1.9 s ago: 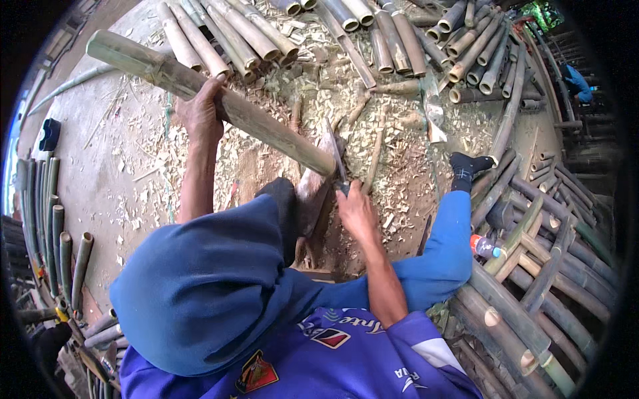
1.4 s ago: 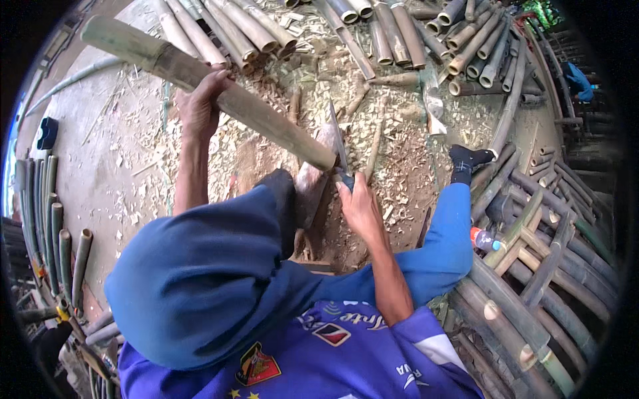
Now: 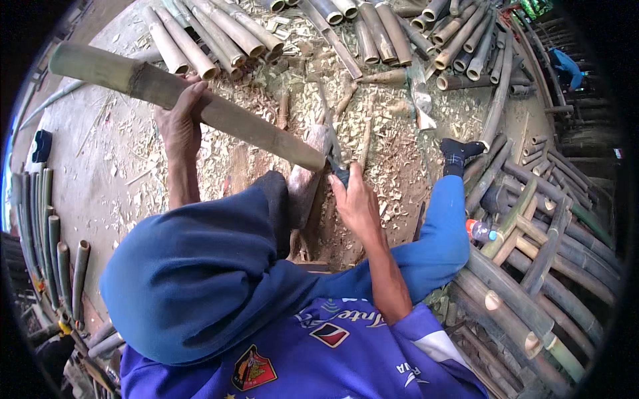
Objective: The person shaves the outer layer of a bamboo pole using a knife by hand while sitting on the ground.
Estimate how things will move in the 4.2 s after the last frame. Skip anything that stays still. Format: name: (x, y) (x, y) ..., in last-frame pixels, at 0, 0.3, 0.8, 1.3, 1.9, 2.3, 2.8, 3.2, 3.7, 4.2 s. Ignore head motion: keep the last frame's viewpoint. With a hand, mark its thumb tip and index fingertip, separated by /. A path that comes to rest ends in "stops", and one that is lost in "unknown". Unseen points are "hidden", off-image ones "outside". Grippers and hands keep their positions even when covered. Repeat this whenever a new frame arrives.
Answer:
knife with dark handle: (332, 140) (332, 159) (327, 159) (344, 163) (336, 167) (308, 110) (286, 116) (298, 115) (282, 133) (270, 154)
short bamboo pole with scraped end: (195, 102) (194, 101) (181, 125) (219, 85) (281, 123) (296, 88) (300, 102) (306, 104) stops
left hand: (198, 83)/(186, 77) (192, 88)/(183, 78) (172, 99)/(164, 100) (123, 130)/(108, 131) (226, 202)/(224, 187) (272, 172)/(262, 162) (284, 195)/(269, 188) (286, 197)/(278, 193) (288, 199)/(283, 201) (280, 198)/(287, 198)
right hand: (333, 182)/(347, 177) (333, 190)/(343, 185) (329, 193)/(340, 188) (339, 197)/(346, 196) (329, 186)/(344, 171) (321, 144)/(335, 143) (315, 128)/(326, 134) (321, 133)/(330, 139) (322, 136)/(330, 144) (312, 149)/(322, 149)

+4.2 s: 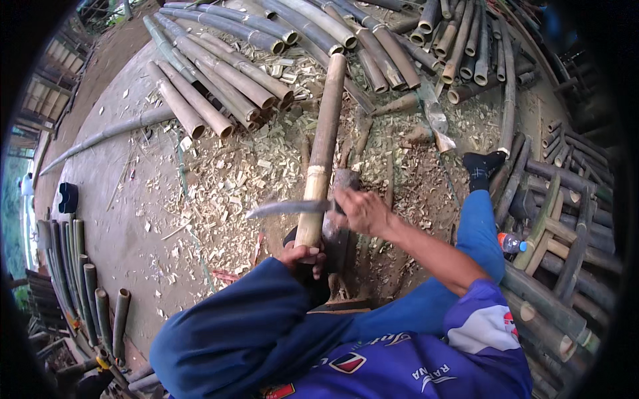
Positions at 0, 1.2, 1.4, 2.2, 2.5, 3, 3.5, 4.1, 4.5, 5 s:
knife with dark handle: (298, 206) (346, 147) (323, 178) (344, 146) (319, 157) (338, 149) (319, 161) (347, 144) (373, 163) (370, 173)
short bamboo pole with scraped end: (323, 155) (325, 157) (327, 160) (329, 155) (327, 155) (326, 155) (328, 157) (329, 157) (343, 161) (352, 143)
left hand: (313, 248)/(320, 246) (306, 247)/(300, 231) (316, 253)/(295, 227) (316, 247)/(311, 240) (310, 239)/(308, 239) (308, 241)/(317, 243) (291, 234)/(314, 241) (282, 230)/(314, 248) (323, 250)/(347, 252) (357, 265)/(365, 250)
right hand: (337, 197)/(346, 194) (361, 177)/(368, 182) (344, 198)/(358, 197) (348, 178)/(360, 182) (340, 185)/(352, 183) (344, 176)/(352, 179) (331, 190)/(343, 185) (345, 175)/(354, 183) (379, 187)/(388, 191) (347, 227)/(356, 213)

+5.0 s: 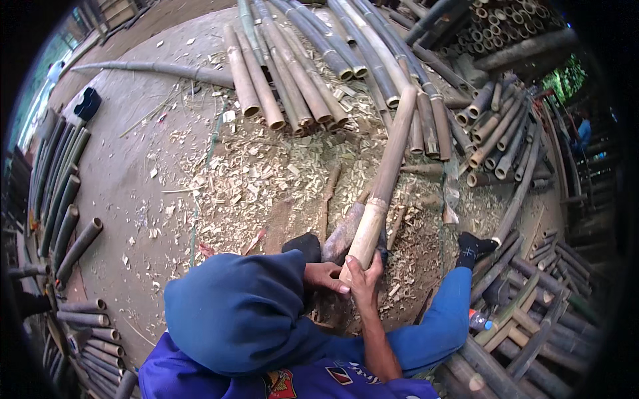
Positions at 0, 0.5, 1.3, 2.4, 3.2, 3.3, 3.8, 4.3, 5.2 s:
knife with dark handle: (385, 221) (382, 233) stops
short bamboo pole with scraped end: (385, 185) (234, 61) (210, 94) stops
tan bamboo pole: (259, 80) (259, 80) (259, 80) (259, 80) (249, 81) (235, 87) (244, 84) (329, 63) (330, 68)
left hand: (345, 291)/(354, 282) (263, 118)/(249, 118) (226, 120)/(226, 111) (188, 111)/(186, 111) (262, 94)/(257, 97) (245, 102)/(242, 103) (252, 102)/(250, 101) (325, 82)/(305, 79) (310, 102)/(298, 85)
right hand: (351, 255)/(360, 246) (324, 196)/(332, 183) (305, 215)/(308, 200) (320, 244)/(322, 231) (305, 226)/(307, 213) (306, 234)/(307, 221) (342, 155)/(345, 155) (331, 99)/(337, 85) (336, 108)/(340, 102)

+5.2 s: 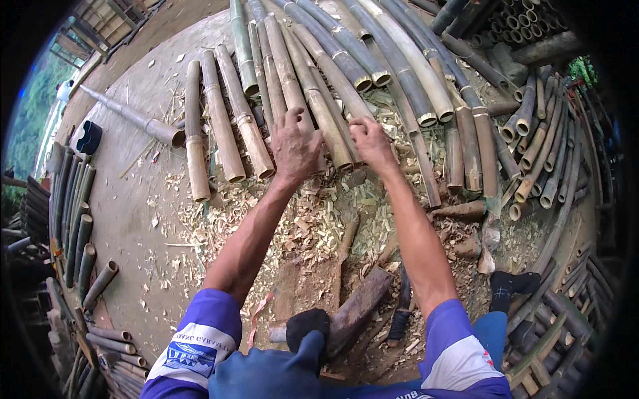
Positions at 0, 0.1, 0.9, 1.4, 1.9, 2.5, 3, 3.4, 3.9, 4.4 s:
knife with dark handle: (403, 297) (403, 297) (403, 297) (402, 288) (408, 317) (378, 300) (390, 301) (386, 308) (380, 318) (368, 305)
tan bamboo pole: (336, 80) (338, 82) (365, 126) (267, 238) (251, 243) (243, 252) (246, 241) (247, 243) (244, 233) (239, 243)
left hand: (314, 132)/(295, 110) (302, 134)/(283, 120) (293, 138)/(289, 136) (223, 203)/(237, 197) (217, 226)/(222, 219) (212, 225)/(215, 221) (215, 220)/(222, 209) (214, 230)/(221, 207) (214, 205)/(214, 202) (210, 218)/(212, 213)
right hand: (350, 135)/(355, 123) (354, 141)/(360, 132) (382, 245)/(400, 206) (388, 321)/(405, 317) (389, 341)/(391, 328) (370, 339)/(384, 329) (373, 340)/(386, 336) (371, 340)/(385, 336) (369, 345)/(383, 338) (366, 332)/(379, 330)

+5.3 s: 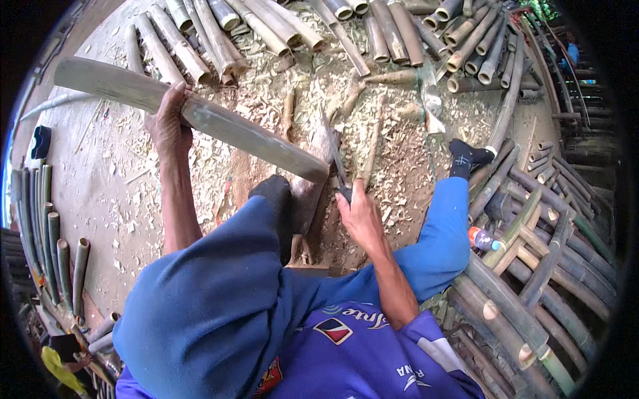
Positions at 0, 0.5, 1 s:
knife with dark handle: (335, 158) (330, 148) (336, 173)
tan bamboo pole: (195, 112) (190, 121) (189, 124)
left hand: (176, 84)/(173, 82) (168, 96)/(167, 90) (168, 106)/(167, 93)
right hand: (339, 195)/(353, 191) (331, 202)/(347, 192) (333, 208)/(348, 196)

